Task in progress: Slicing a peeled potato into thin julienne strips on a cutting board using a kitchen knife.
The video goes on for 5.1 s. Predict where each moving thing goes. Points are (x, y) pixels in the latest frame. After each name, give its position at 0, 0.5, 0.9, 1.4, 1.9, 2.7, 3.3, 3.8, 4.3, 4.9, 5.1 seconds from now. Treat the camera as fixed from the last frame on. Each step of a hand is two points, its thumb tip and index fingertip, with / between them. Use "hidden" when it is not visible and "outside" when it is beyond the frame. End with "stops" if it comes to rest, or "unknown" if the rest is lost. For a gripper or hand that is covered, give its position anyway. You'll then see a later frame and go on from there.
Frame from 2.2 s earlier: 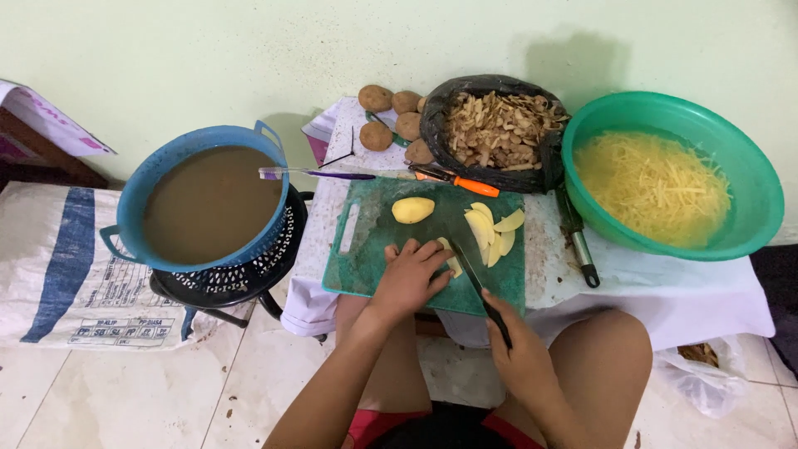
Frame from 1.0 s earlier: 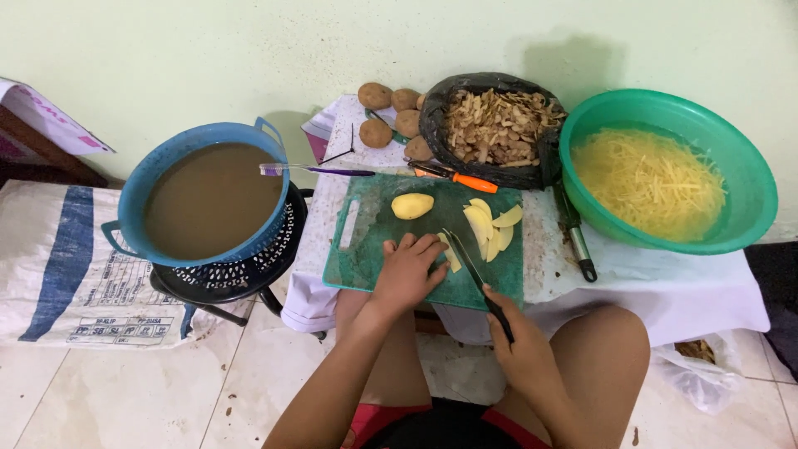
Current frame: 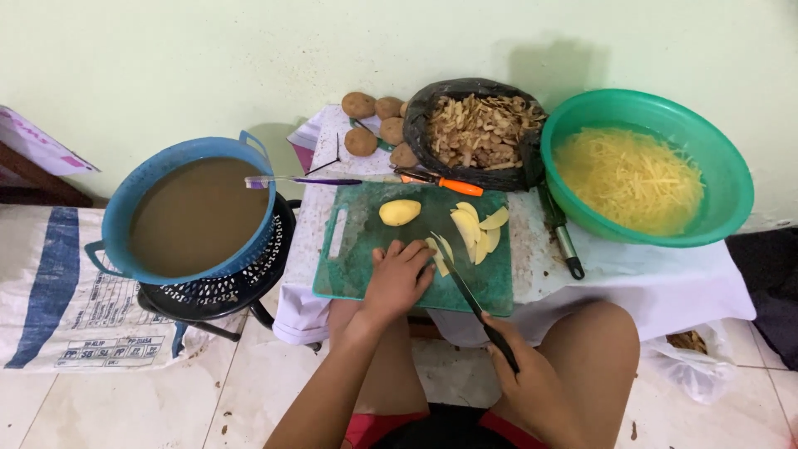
black-handled kitchen knife: (473, 302) (462, 284) (454, 277) (467, 290) (451, 273) (462, 281) (457, 287) (465, 299) (459, 285) (470, 300) (471, 299)
right hand: (492, 356)/(485, 318) (472, 324)/(468, 290) (464, 314)/(459, 281) (480, 333)/(475, 297) (460, 309)/(457, 277) (471, 318)/(466, 287) (467, 327)/(465, 294) (478, 348)/(475, 313) (471, 325)/(465, 291) (484, 352)/(477, 313) (485, 345)/(479, 310)

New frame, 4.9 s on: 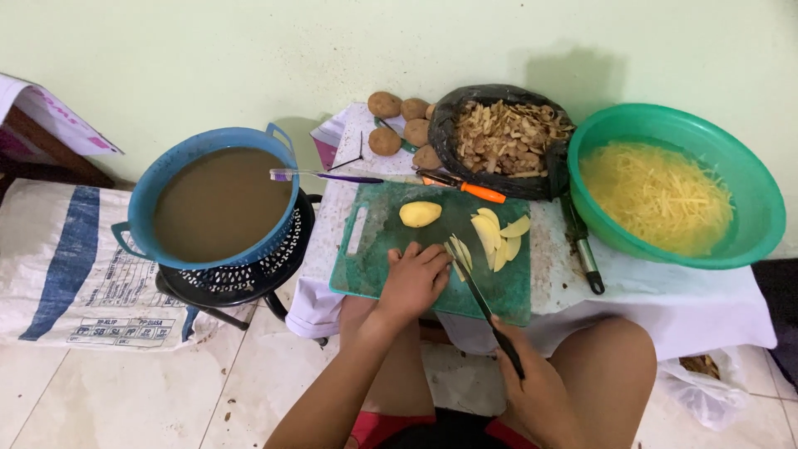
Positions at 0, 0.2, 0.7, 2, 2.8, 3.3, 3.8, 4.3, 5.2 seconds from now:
black-handled kitchen knife: (487, 308) (488, 307) (476, 289) (482, 291) (494, 309) (515, 298) (503, 313) (494, 309) (593, 254)
potato slice cut into strips: (460, 256) (461, 256) (462, 255) (464, 254) (466, 253) (466, 253) (465, 258) (465, 257) (558, 182)
right hand: (498, 361)/(494, 321) (500, 355)/(496, 319) (484, 325)/(479, 293) (493, 329)/(487, 297) (507, 353)/(502, 320) (528, 334)/(526, 301) (517, 343)/(513, 313) (511, 334)/(503, 307) (614, 282)/(615, 246)

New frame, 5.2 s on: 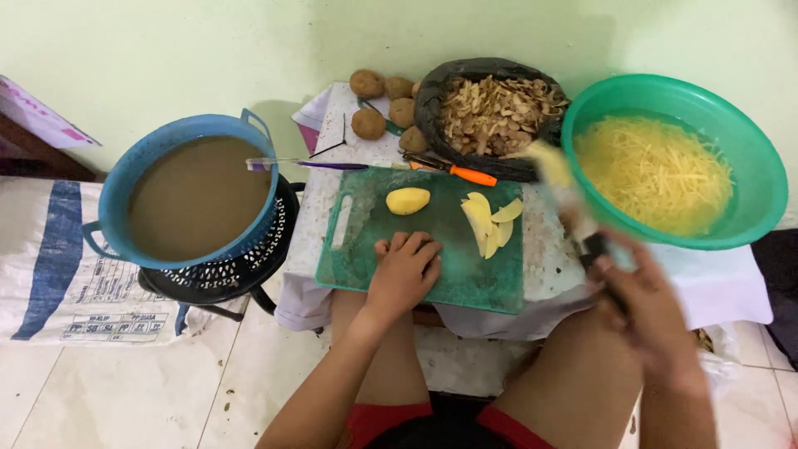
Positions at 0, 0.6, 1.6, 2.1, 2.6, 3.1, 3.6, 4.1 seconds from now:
black-handled kitchen knife: (583, 237) (671, 195) (523, 252) (505, 265) (515, 265) (485, 278) (476, 278) (476, 274)
potato slice cut into strips: hidden hidden hidden (470, 233) (459, 253) (451, 250) stops
left hand: (436, 261)/(438, 246) (438, 261)/(439, 243) (482, 224)/(462, 197) (471, 223)/(462, 218) (452, 242)/(449, 232) (446, 252)/(446, 234) (450, 263)/(451, 234) (451, 263)/(449, 238)
right hand: (605, 265)/(607, 228) (684, 198)/(679, 201) (538, 284)/(537, 260) (518, 292)/(514, 272) (533, 296)/(530, 280) (493, 318)/(493, 284) (484, 320)/(481, 281) (485, 311)/(482, 279)

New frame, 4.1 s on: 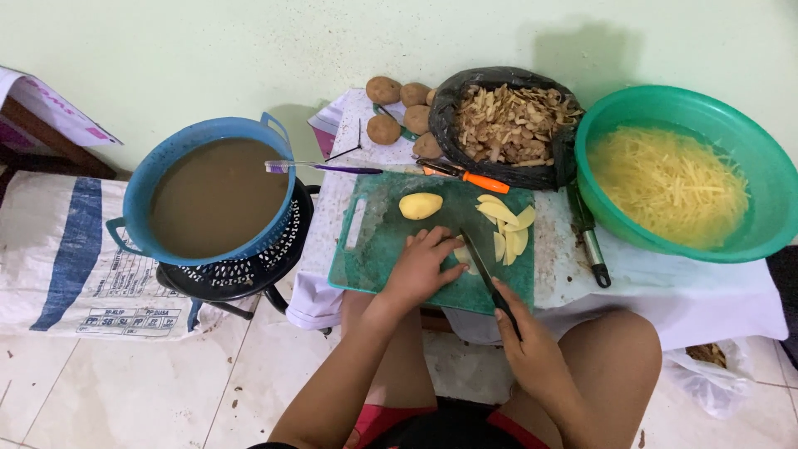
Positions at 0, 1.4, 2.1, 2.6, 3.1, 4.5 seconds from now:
black-handled kitchen knife: (489, 281) (488, 281) (494, 296) (493, 283) stops
right hand: (497, 318)/(494, 286) (498, 320)/(494, 287) (508, 341)/(504, 304) (506, 322)/(501, 285) (500, 318)/(494, 284) (501, 316)/(497, 282)

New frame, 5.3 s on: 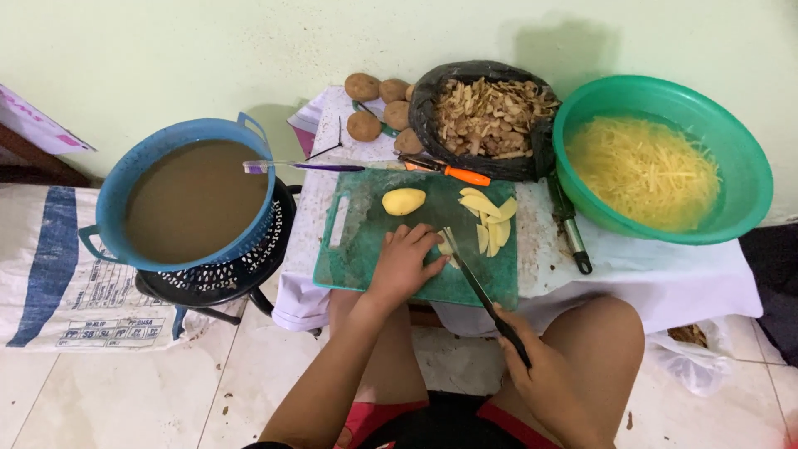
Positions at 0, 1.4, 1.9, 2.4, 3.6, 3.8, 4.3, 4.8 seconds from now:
black-handled kitchen knife: (485, 302) (467, 273) (475, 288) (473, 285) (467, 278) (486, 306) (471, 279) (465, 274)
right hand: (504, 348)/(498, 309) (477, 311)/(475, 279) (487, 329)/(484, 295) (483, 327)/(481, 293) (477, 315)/(473, 279) (500, 355)/(497, 316) (481, 316)/(475, 279) (476, 310)/(472, 276)

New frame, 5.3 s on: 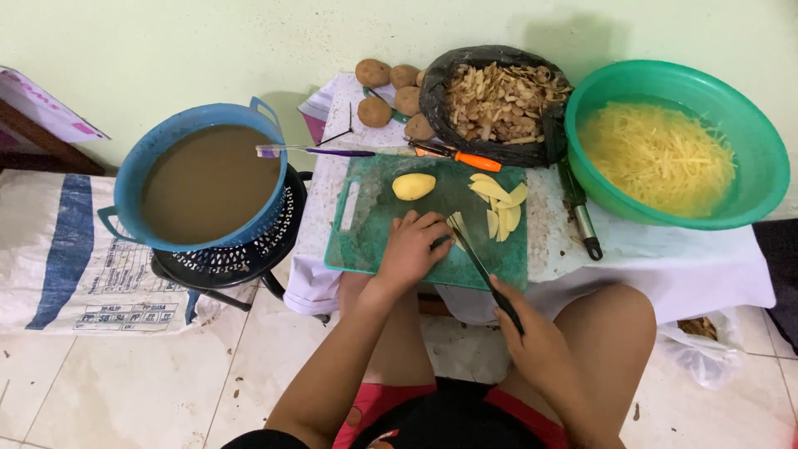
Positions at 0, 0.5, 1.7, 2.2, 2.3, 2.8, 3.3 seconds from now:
black-handled kitchen knife: (487, 279) (480, 266) (489, 273) (481, 268) (475, 262) (489, 279) (485, 283)
right hand: (500, 320)/(496, 281) (493, 303)/(487, 267) (501, 312)/(496, 277) (494, 306)/(490, 270) (486, 296)/(483, 264) (501, 317)/(496, 285) (495, 313)/(494, 285)

